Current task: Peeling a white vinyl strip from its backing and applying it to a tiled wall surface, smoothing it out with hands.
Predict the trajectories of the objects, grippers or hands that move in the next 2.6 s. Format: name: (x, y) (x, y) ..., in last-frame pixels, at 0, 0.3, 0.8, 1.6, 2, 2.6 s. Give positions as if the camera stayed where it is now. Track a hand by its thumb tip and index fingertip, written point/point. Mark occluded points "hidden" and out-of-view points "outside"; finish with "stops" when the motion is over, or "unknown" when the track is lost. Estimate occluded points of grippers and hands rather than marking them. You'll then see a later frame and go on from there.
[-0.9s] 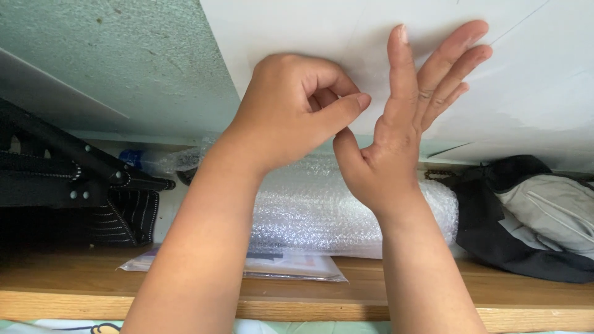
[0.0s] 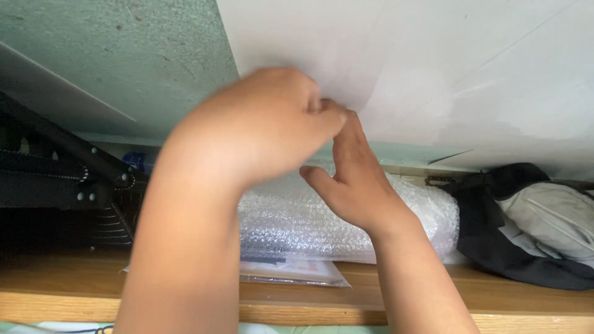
left hand: (326, 118)/(285, 128) (323, 40)/(270, 72) (324, 22)/(307, 68) (372, 83)/(333, 115) (370, 146)/(301, 167) (341, 122)/(310, 147)
right hand: (310, 170)/(310, 109) (375, 133)/(387, 130) (376, 124)/(428, 106) (382, 125)/(437, 99) (380, 125)/(434, 100) (386, 123)/(440, 100)

